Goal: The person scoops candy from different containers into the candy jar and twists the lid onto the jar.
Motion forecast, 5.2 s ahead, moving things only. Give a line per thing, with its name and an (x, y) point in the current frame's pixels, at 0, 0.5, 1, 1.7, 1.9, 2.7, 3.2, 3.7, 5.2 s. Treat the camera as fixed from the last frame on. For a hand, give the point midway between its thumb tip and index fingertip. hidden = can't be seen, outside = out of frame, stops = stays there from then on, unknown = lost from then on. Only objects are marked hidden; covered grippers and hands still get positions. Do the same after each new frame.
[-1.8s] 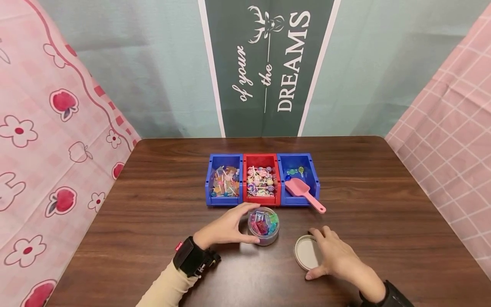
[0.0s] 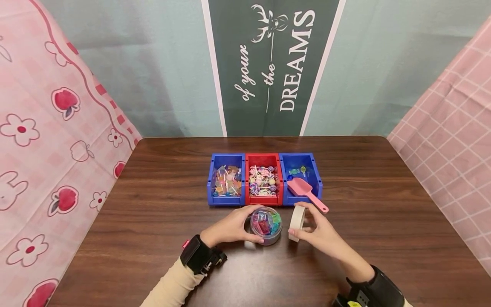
round beige jar lid: (297, 223) (294, 211) (286, 205) (269, 220) (269, 221) stops
right hand: (298, 219) (298, 205) (294, 201) (273, 222) (271, 225) (269, 226) (265, 222) (265, 227) (270, 227)

